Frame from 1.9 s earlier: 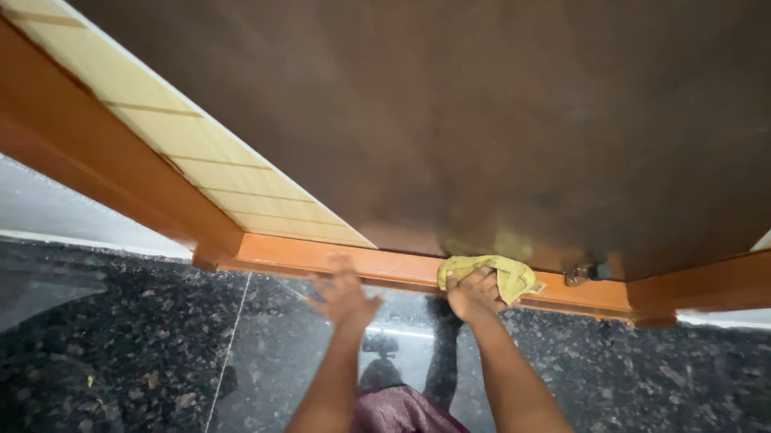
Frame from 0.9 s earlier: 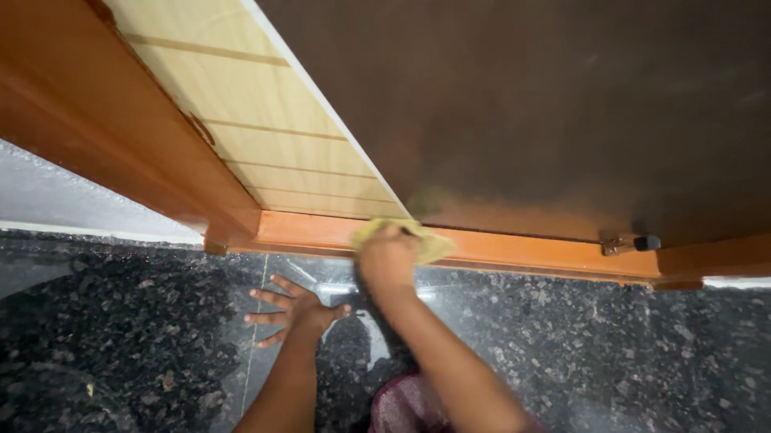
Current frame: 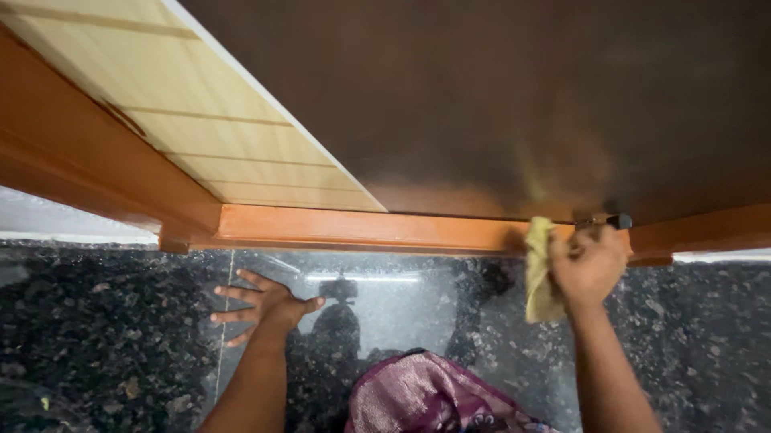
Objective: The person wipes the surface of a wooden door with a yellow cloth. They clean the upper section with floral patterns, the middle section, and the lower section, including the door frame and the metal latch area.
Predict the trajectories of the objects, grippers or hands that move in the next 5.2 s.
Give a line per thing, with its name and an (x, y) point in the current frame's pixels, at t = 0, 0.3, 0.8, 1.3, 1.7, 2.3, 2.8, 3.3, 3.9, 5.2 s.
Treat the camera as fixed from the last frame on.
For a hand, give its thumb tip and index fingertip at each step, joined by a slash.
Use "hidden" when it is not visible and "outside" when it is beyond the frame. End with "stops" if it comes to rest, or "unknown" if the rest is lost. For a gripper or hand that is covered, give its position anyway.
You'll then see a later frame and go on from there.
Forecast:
yellow cloth: (541, 269) (501, 250) (337, 237) (288, 234) (388, 241) (319, 237) (500, 247) (480, 241) (611, 250) (416, 260)
right hand: (552, 235)/(565, 245) (519, 230)/(536, 229) (325, 245)/(328, 221) (292, 255)/(270, 231) (388, 259)/(377, 237) (316, 257)/(296, 232) (498, 259)/(507, 235) (482, 260)/(478, 235) (601, 249)/(624, 227) (408, 275)/(408, 260)

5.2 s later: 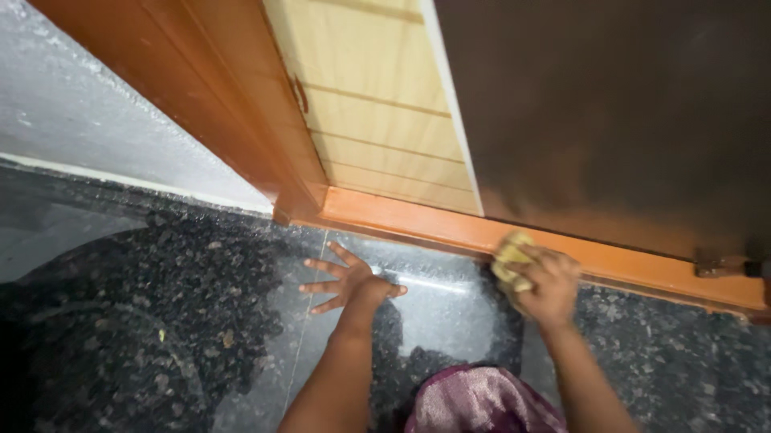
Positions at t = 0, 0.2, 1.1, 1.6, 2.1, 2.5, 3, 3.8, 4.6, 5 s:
yellow cloth: (514, 265) (532, 260) (545, 245) hidden hidden hidden hidden hidden hidden hidden
left hand: (408, 284)/(324, 243) (406, 288)/(324, 245) (371, 208)/(362, 185) unknown
right hand: (501, 279)/(505, 263) (528, 270)/(532, 255) (551, 264)/(570, 240) unknown

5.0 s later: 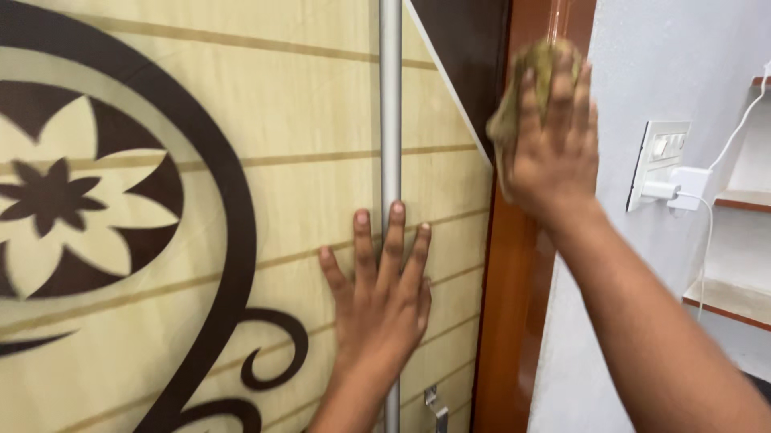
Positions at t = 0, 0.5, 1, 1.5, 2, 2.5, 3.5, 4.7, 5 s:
yellow cloth: (535, 108) (508, 9) (521, 157) outside outside outside outside outside outside
left hand: (422, 278)/(422, 227) (410, 269)/(410, 223) (450, 191)/(436, 141) (440, 18)/(440, 8) outside outside outside outside outside
right hand: (502, 132)/(531, 66) (517, 5)/outside (498, 189)/(513, 134) (521, 35)/outside outside outside (536, 22)/outside outside outside

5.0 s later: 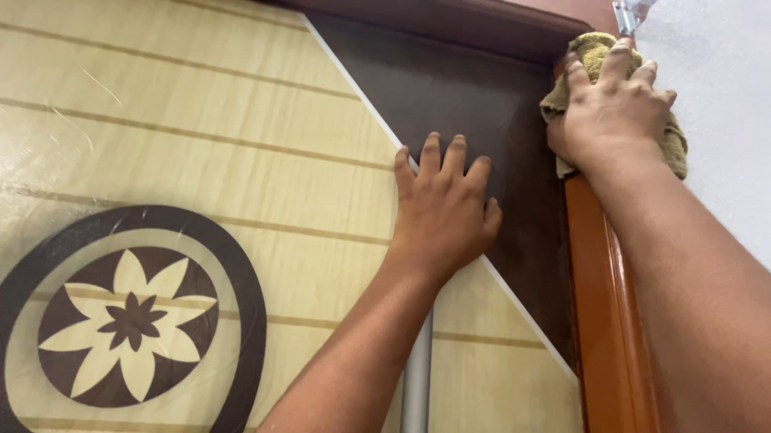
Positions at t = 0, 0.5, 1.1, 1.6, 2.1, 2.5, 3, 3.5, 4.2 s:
yellow cloth: (600, 96) (615, 168) (644, 302) (623, 129) (597, 95) (605, 109) (619, 188) (666, 321) outside
left hand: (486, 204)/(478, 164) (505, 228)/(493, 174) (533, 278)/(522, 215) (533, 277)/(523, 210) (522, 273)/(514, 213) (516, 275)/(510, 215) (519, 294)/(513, 237) (551, 415)/(546, 336) outside
right hand: (592, 103)/(577, 60) (582, 191)/(591, 137) (603, 334)/(617, 258) (576, 153)/(613, 84) (565, 116)/(614, 42) (569, 131)/(631, 53) (581, 210)/(654, 141) (623, 334)/(696, 262) outside

